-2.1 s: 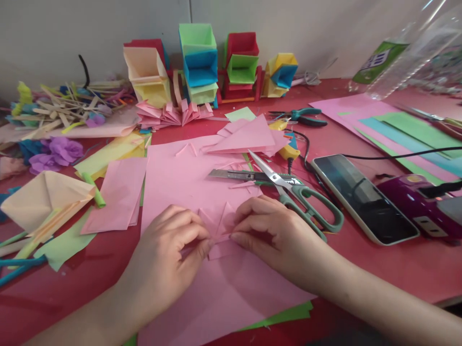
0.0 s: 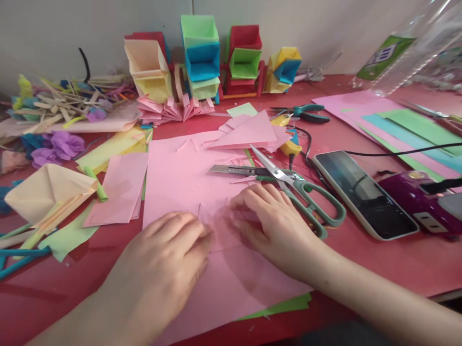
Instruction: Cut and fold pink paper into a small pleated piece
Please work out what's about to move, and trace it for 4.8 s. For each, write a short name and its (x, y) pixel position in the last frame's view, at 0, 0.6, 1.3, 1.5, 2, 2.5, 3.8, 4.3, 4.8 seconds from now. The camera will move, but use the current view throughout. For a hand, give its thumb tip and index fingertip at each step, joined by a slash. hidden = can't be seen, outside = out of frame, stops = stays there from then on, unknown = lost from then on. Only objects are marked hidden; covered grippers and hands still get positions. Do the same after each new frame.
small folded pink paper: (217, 227) (220, 233) (219, 250) (218, 257) (228, 277) (222, 275) (227, 253) stops
left hand: (204, 248)/(216, 239) (213, 262)/(220, 232) (221, 238)/(215, 253) (217, 236)/(224, 248) (224, 253)/(231, 260) (220, 243)/(222, 233) (221, 247)/(232, 249) (219, 258)/(234, 256) (218, 254)/(230, 258)
right hand: (239, 215)/(234, 213) (238, 242)/(229, 249) (234, 233)/(227, 240) (239, 242)/(213, 241) (239, 249)/(226, 252) (248, 260)/(214, 263) (244, 244)/(235, 254) (239, 252)/(235, 266) (238, 249)/(232, 254)

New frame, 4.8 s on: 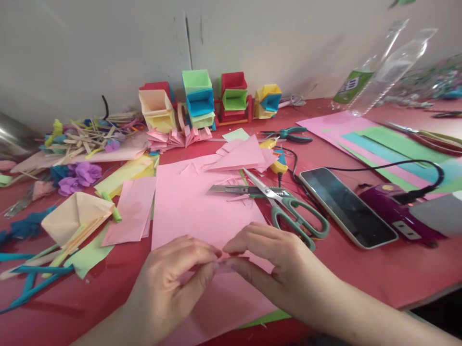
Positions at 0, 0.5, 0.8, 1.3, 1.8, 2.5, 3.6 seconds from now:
small folded pink paper: (224, 262) (232, 245) (244, 251) (242, 231) (249, 226) (236, 217) (207, 182)
left hand: (216, 264)/(226, 268) (220, 238)/(224, 249) (235, 248)/(226, 268) (229, 223)/(223, 248) (227, 226)/(230, 244) (216, 225)/(217, 236) (200, 183)/(197, 197)
right hand: (231, 258)/(227, 263) (244, 226)/(235, 232) (246, 228)/(232, 235) (267, 211)/(255, 190) (243, 252)/(231, 234) (242, 247)/(243, 258) (283, 209)/(274, 203)

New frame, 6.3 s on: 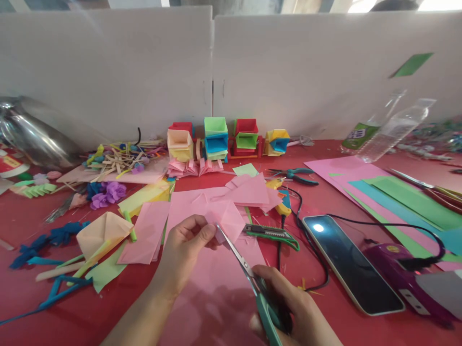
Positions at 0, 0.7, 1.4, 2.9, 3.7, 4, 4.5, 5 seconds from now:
small folded pink paper: (225, 221) (228, 225) (233, 230) (252, 259) (208, 208) (218, 215) stops
green-handled scissors: (255, 284) (256, 290) (258, 289) (283, 261) (253, 293) (253, 294) (255, 294) (257, 291)
left hand: (215, 224)/(213, 235) (218, 228)/(218, 239) (224, 235)/(222, 244) (244, 257)/(241, 246) (198, 215)/(199, 223) (206, 221)/(205, 228) (208, 221)/(206, 231) (209, 224)/(207, 233)
right hand: (249, 311)/(248, 292) (248, 311)/(247, 291) (249, 310)/(248, 289) (262, 264)/(267, 246) (240, 325)/(243, 297) (240, 324)/(239, 292) (239, 320)/(243, 300) (244, 322)/(250, 300)

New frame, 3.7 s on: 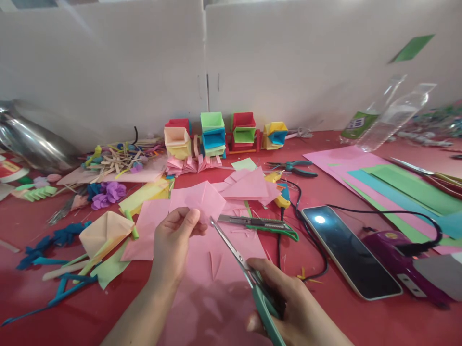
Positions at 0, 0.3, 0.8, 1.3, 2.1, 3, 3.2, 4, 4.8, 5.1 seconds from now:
small folded pink paper: (207, 203) (217, 209) (218, 210) (219, 211) (227, 218) (232, 223) (234, 225) (220, 216) (242, 218) (240, 215)
green-handled scissors: (253, 283) (254, 283) (255, 284) (258, 281) (257, 280) (258, 282) (259, 281) (293, 233) (361, 261) (361, 261)
left hand: (198, 210)/(198, 218) (206, 215)/(205, 222) (207, 216)/(206, 226) (208, 218)/(207, 227) (216, 224)/(215, 236) (224, 228)/(223, 241) (227, 230)/(224, 243) (216, 215)/(211, 225) (238, 220)/(233, 225) (238, 214)/(239, 207)
right hand: (242, 313)/(244, 287) (242, 312)/(240, 282) (241, 308)/(245, 290) (245, 310)/(251, 290) (245, 308)/(250, 286) (244, 301)/(246, 278) (247, 302)/(245, 275) (289, 233)/(292, 226) (241, 207)/(243, 205) (243, 207)/(243, 209)

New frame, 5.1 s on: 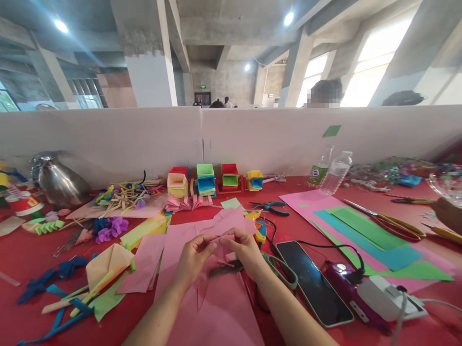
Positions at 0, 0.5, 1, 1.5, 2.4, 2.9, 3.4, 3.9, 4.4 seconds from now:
small folded pink paper: (219, 245) (217, 245) (215, 243) (209, 237) (207, 239) (208, 237) (205, 237) (202, 239) (201, 240)
left hand: (218, 244)/(220, 239) (218, 244)/(220, 244) (213, 242)/(213, 248) (214, 239)/(216, 245) (209, 242)/(205, 231) (206, 240)/(203, 226) (205, 238)/(207, 227) (200, 242)/(208, 234) (199, 247)/(206, 231)
right hand: (221, 237)/(223, 240) (218, 241)/(220, 246) (220, 238)/(220, 243) (214, 246)/(210, 243) (213, 239)/(209, 237) (212, 239)/(213, 250) (212, 242)/(207, 231) (209, 247)/(205, 233) (210, 248)/(203, 230)

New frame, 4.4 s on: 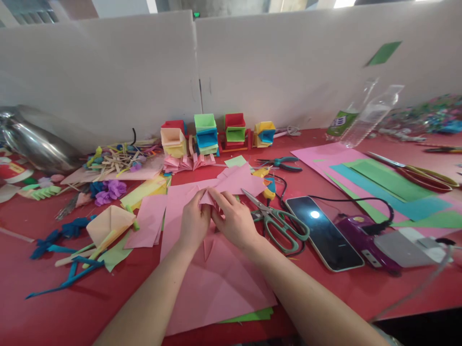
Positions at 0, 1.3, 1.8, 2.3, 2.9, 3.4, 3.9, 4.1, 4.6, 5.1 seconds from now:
small folded pink paper: (206, 199) (217, 202) (219, 191) (218, 199) (217, 198) (216, 199) (221, 197) (219, 197) stops
left hand: (204, 206)/(212, 190) (213, 201)/(209, 183) (212, 194)/(214, 194) (216, 197)/(219, 198) (219, 200)/(218, 199) (218, 199)/(219, 200) (218, 204)/(222, 197) (215, 201)/(218, 200) (211, 197)/(212, 197) (212, 197)/(208, 197)
right hand: (217, 207)/(208, 189) (231, 196)/(221, 189) (231, 195)/(223, 187) (227, 193)/(224, 190) (224, 197)/(221, 196) (223, 200)/(218, 199) (228, 196)/(225, 199) (226, 197)/(222, 201) (225, 199)/(222, 199) (229, 200)/(224, 205)

